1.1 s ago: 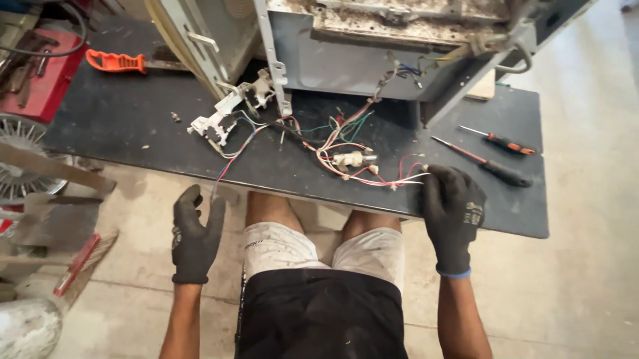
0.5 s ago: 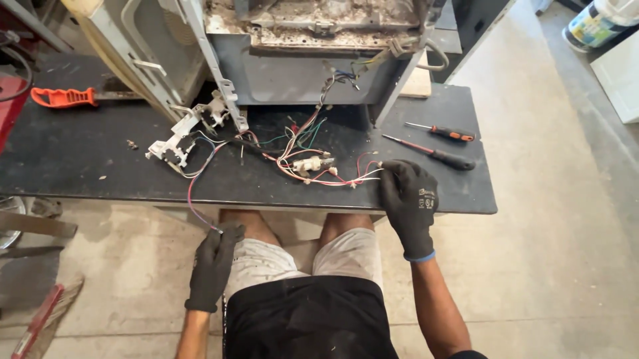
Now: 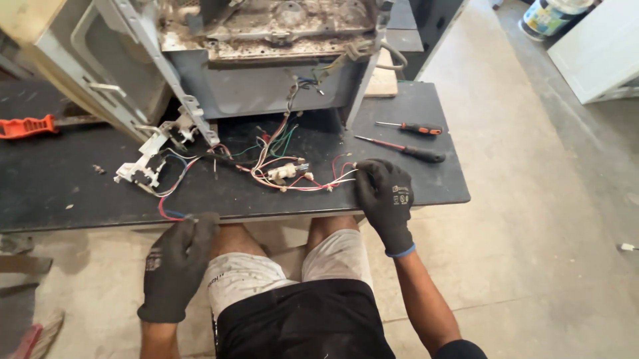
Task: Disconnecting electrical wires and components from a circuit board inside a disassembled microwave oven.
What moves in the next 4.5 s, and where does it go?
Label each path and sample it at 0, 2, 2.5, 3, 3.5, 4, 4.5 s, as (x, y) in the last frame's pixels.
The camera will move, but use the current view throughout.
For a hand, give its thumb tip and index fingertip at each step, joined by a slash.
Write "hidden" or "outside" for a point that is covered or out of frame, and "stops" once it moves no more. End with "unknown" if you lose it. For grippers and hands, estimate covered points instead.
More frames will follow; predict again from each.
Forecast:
red and white wiring harness: (256, 173) (257, 170) (257, 170) (257, 170) (262, 162) (268, 159) (269, 153)
right hand: (362, 170)/(357, 167) (358, 169)/(357, 165) (357, 168)/(355, 166) (356, 170)/(348, 159) (291, 173)/(285, 159) (287, 170)/(296, 157) (290, 164)/(293, 144)

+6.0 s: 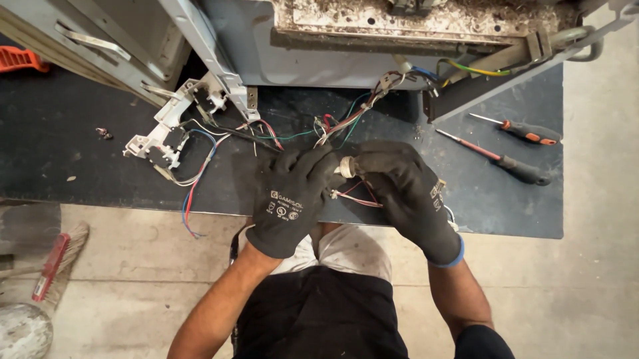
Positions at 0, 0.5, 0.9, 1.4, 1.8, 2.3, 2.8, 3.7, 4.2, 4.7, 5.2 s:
small glass light bulb: (361, 166) (367, 165) (367, 164) (368, 161) (368, 160) (368, 162) (371, 156) (383, 167) (361, 173) (362, 174) (370, 170)
left hand: (324, 172)/(340, 152) (323, 178)/(341, 151) (322, 178)/(340, 152) (321, 177)/(340, 150) (321, 177)/(337, 150) (318, 179)/(336, 150) (321, 176)/(337, 153) (339, 180)/(343, 161) (338, 179)/(337, 168) (335, 180)/(343, 157) (336, 182)/(344, 157)
right hand: (360, 173)/(356, 156) (360, 173)/(367, 145) (358, 172)/(368, 140) (366, 171)/(370, 143) (346, 187)/(370, 126) (340, 187)/(348, 145) (382, 163)/(380, 146) (397, 175)/(391, 154) (368, 183)/(357, 161) (366, 175)/(379, 169) (379, 180)/(382, 156)

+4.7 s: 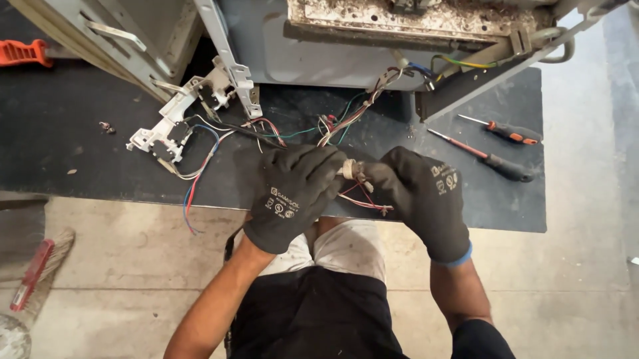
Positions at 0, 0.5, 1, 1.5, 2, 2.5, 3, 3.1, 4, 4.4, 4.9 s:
red and white wiring harness: (326, 137) (326, 136) (328, 138) (332, 142) (332, 142) (333, 141) (332, 142) (331, 143) (347, 143) (345, 139) (339, 136)
small glass light bulb: (361, 170) (369, 166) (362, 174) (371, 177) (376, 177) (376, 179) hidden hidden hidden hidden hidden
cream bulb socket: (347, 169) (346, 170) (347, 170) (351, 174) (351, 174) (350, 174) (348, 175) (348, 173) (358, 177) (353, 173) (348, 170)
left hand: (337, 175)/(345, 152) (337, 177)/(345, 152) (338, 175)/(345, 154) (341, 180)/(350, 159) (343, 182)/(350, 160) (343, 184)/(343, 167) (339, 182)/(341, 166) (336, 184)/(343, 164) (353, 182)/(348, 178) (346, 176)/(344, 178) (342, 174)/(340, 158)
right hand: (367, 168)/(378, 164) (379, 173)/(381, 151) (367, 179)/(367, 164) (376, 179)/(378, 151) (372, 195)/(381, 144) (373, 185)/(361, 160) (367, 188)/(353, 164) (365, 185)/(352, 161) (364, 187)/(358, 160) (368, 183)/(362, 159) (362, 183)/(362, 155)

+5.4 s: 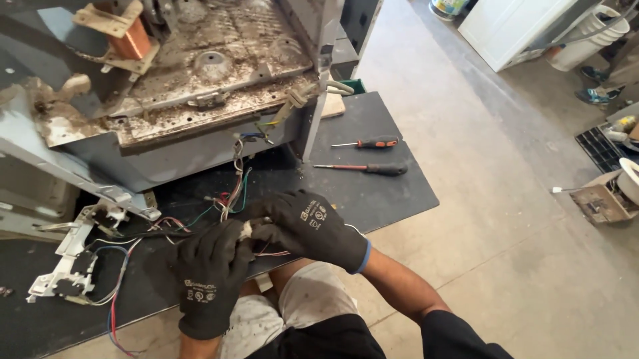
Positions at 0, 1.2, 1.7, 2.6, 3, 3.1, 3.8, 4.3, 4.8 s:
red and white wiring harness: (226, 211) (219, 201) (251, 245) (241, 206) (243, 184) (243, 184) (269, 198) (258, 201) (265, 245)
grey power cord: (294, 102) (294, 102) (296, 109) (292, 111) (292, 111) (292, 111) (292, 112) (299, 114) (296, 118)
left hand: (243, 237)/(239, 224) (243, 226)/(234, 211) (248, 161)/(255, 155) (231, 169)/(213, 143) (240, 174)/(226, 150) (237, 176)/(225, 154) (259, 191)/(258, 179) (250, 170)/(224, 144) (276, 152)/(273, 142)
right hand: (251, 230)/(248, 214) (287, 177)/(287, 164) (273, 145)/(276, 148) (248, 199)/(261, 205) (248, 175)/(258, 183) (253, 168)/(259, 174) (257, 172)/(260, 167) (264, 176)/(274, 187) (280, 187)/(286, 196)

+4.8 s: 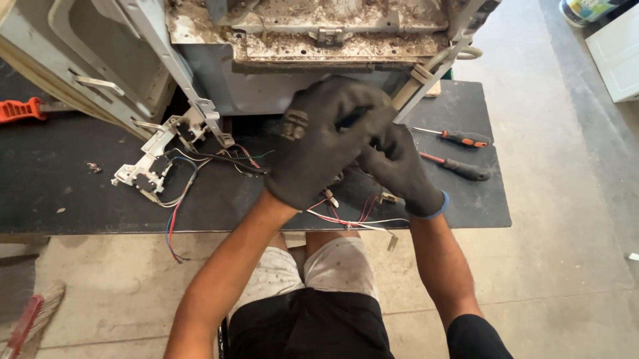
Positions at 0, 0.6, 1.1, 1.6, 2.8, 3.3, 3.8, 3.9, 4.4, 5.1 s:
white plastic door switch bracket: (157, 151) (157, 151) (157, 151) (157, 151) (157, 151) (176, 162) (175, 144) (177, 143) (180, 170) (185, 188)
red and white wiring harness: (334, 204) (318, 196) (324, 200) (310, 172) (289, 177) (309, 172) (313, 164) (312, 164) (314, 165) (319, 165)
cream bulb socket: (314, 181) (314, 181) (314, 181) (314, 181) (318, 184) (342, 172) (342, 166) (342, 166) (345, 165) (349, 166)
black sleeved cable with green wire: (238, 163) (238, 163) (238, 163) (238, 163) (273, 169) (294, 174) (238, 180) (207, 184) (23, 162) (300, 172)
left hand: (384, 112)/(383, 101) (335, 110)/(330, 110) (360, 147)/(353, 115) (316, 112)/(316, 100) (262, 184)/(259, 170) (260, 187)/(280, 171) (184, 177)/(188, 168) (163, 179)/(169, 172) (106, 176)/(108, 173) (253, 181)/(263, 172)
right hand: (361, 152)/(365, 163) (358, 123)/(371, 104) (370, 120)/(380, 117) (377, 129)/(388, 144) (321, 196)/(304, 171) (347, 181)/(335, 159) (345, 175)/(335, 152) (345, 175)/(335, 151) (349, 173)/(339, 151) (345, 179)/(338, 155)

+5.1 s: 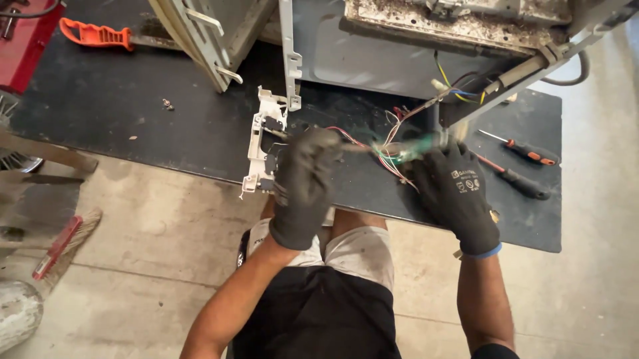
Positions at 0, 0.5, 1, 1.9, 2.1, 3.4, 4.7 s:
white plastic door switch bracket: (262, 140) (269, 160) (269, 160) (269, 160) (264, 138) (260, 134) (253, 140)
red and white wiring harness: (381, 148) (380, 152) (380, 151) (375, 152) (365, 151) (343, 137) (373, 156)
small glass light bulb: (426, 146) (426, 146) (426, 146) (426, 146) (426, 146) (426, 146) (444, 133)
black sleeved cable with green wire: (369, 149) (290, 68) (350, 66) (361, 80) stops
left hand: (323, 148)/(334, 141) (268, 117)/(263, 109) (342, 118)/(343, 101) (264, 157)/(259, 145) (248, 146)/(257, 139) (248, 133)/(269, 128) (279, 171)/(236, 145)
right hand: (405, 167)/(404, 141) (410, 162)/(405, 146) (412, 164)/(405, 143) (373, 186)/(375, 175) (366, 176)/(364, 143) (355, 158)/(350, 138) (382, 162)/(383, 148)

